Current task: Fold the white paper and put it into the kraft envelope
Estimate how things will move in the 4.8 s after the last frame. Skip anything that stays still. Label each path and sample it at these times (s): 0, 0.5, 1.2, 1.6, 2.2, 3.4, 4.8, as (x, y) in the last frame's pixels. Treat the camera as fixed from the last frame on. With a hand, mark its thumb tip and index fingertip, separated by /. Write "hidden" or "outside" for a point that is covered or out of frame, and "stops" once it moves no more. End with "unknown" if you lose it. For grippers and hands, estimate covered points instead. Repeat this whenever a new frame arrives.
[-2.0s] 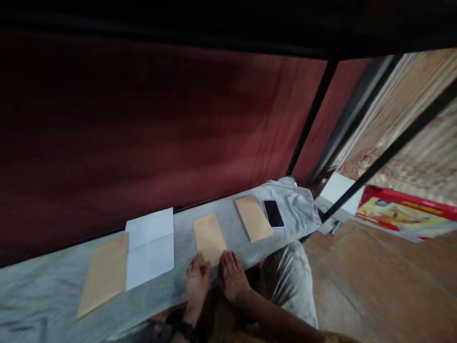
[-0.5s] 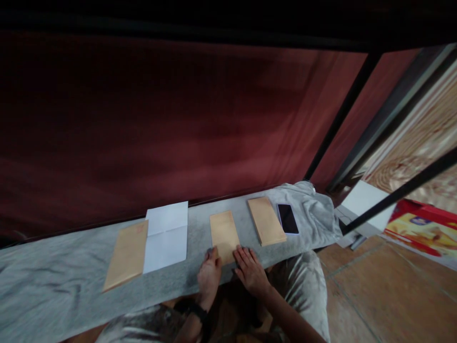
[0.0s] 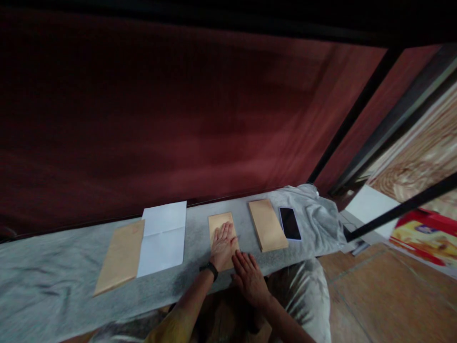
kraft envelope: (223, 239) (223, 239) (223, 239) (223, 239) (223, 239) (221, 225) (223, 241)
left hand: (234, 240)/(232, 226) (235, 231)/(234, 218) (235, 280)/(236, 257) (232, 287)/(235, 267) (231, 286)/(236, 266) (227, 246)/(230, 242) (232, 251)/(231, 238)
right hand: (236, 276)/(233, 258) (236, 276)/(233, 258) (239, 272)/(233, 258) (228, 253)/(226, 240) (230, 254)/(227, 240) (251, 256)/(248, 247) (233, 286)/(227, 270)

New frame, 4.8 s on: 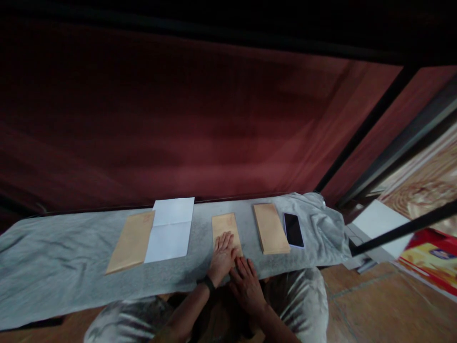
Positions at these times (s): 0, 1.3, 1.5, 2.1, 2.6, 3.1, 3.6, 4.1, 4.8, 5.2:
kraft envelope: (226, 238) (226, 238) (226, 238) (226, 238) (226, 238) (227, 237) (236, 237) (229, 239) stops
left hand: (234, 249)/(234, 237) (233, 284)/(234, 259) (233, 284)/(235, 262) (230, 278)/(236, 260) unknown
right hand: (233, 283)/(228, 266) (237, 268)/(231, 258) (232, 254)/(228, 244) (232, 264)/(231, 249) (235, 282)/(237, 260) (231, 274)/(235, 250) (241, 253)/(235, 260) (240, 270)/(238, 255) (238, 276)/(237, 257) (237, 277)/(237, 257)

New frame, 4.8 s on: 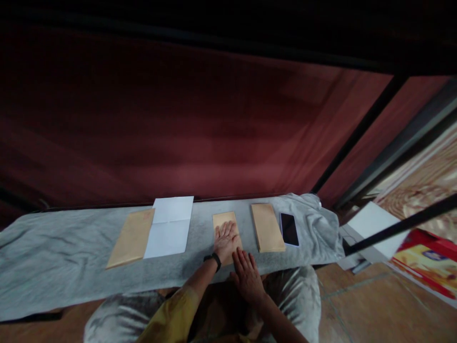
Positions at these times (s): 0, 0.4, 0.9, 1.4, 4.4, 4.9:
kraft envelope: (227, 237) (227, 237) (227, 236) (229, 237) (269, 230) (269, 230)
creased white paper sheet: (170, 225) (170, 225) (170, 225) (170, 225) (167, 227) (194, 247)
left hand: (235, 238)/(235, 225) (232, 247)/(235, 234) (224, 254)/(222, 248) unknown
right hand: (234, 273)/(234, 255) (233, 274)/(234, 255) (231, 271)/(234, 252) (244, 264)/(243, 261) (260, 256)/(259, 258) (243, 264)/(242, 259)

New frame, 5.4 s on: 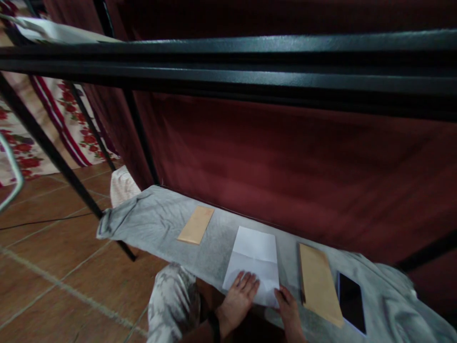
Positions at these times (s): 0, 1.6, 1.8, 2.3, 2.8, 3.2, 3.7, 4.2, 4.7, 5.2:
left hand: (252, 300)/(261, 285) (253, 256)/(252, 242) (251, 255)/(250, 242) (252, 255)/(250, 241) (251, 256)/(250, 242) (250, 255)/(250, 241) (268, 245)/(268, 234) (254, 259)/(256, 247) (243, 276)/(242, 260) (229, 289)/(241, 274)

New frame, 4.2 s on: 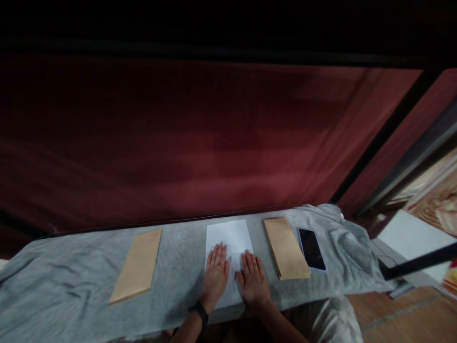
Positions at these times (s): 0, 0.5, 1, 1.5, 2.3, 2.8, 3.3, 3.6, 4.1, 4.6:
creased white paper sheet: (231, 258) (231, 258) (231, 258) (230, 269) (226, 268) (232, 281) (232, 273) (233, 267) stops
left hand: (226, 264)/(225, 249) (218, 292)/(213, 273) (205, 320)/(215, 291) (203, 321)/(216, 310) (204, 286)/(204, 271) (203, 306)/(214, 292) (206, 303)/(219, 279) (203, 289)/(220, 273) (207, 283)/(219, 265) (223, 282)/(217, 264)
right hand: (239, 274)/(242, 256) (245, 276)/(246, 259) (252, 296)/(252, 275) (265, 313)/(254, 291) (257, 274)/(249, 271) (262, 290)/(251, 281) (259, 286)/(249, 271) (264, 270)/(251, 261) (236, 286)/(234, 268) (250, 278)/(250, 260)

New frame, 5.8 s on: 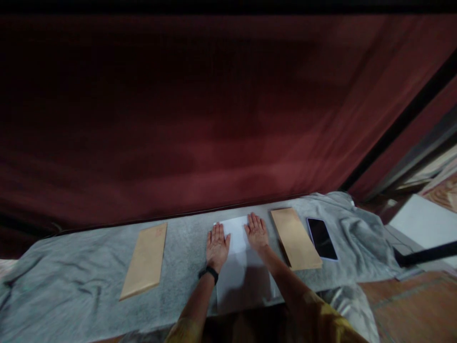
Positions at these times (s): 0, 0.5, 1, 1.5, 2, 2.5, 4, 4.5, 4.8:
left hand: (228, 237)/(221, 225) (230, 238)/(223, 226) (229, 281)/(223, 262) (224, 315)/(230, 289) (218, 298)/(223, 291) (207, 267)/(210, 266) (233, 265)/(231, 249) (229, 262)/(230, 246) (238, 265)/(232, 247)
right hand: (246, 226)/(249, 216) (241, 259)/(241, 245) (253, 264)/(255, 248) (265, 276)/(267, 258) (284, 283)/(273, 268) (262, 262)/(259, 260) (245, 257)/(244, 243) (233, 253)/(230, 242) (245, 249)/(245, 236)

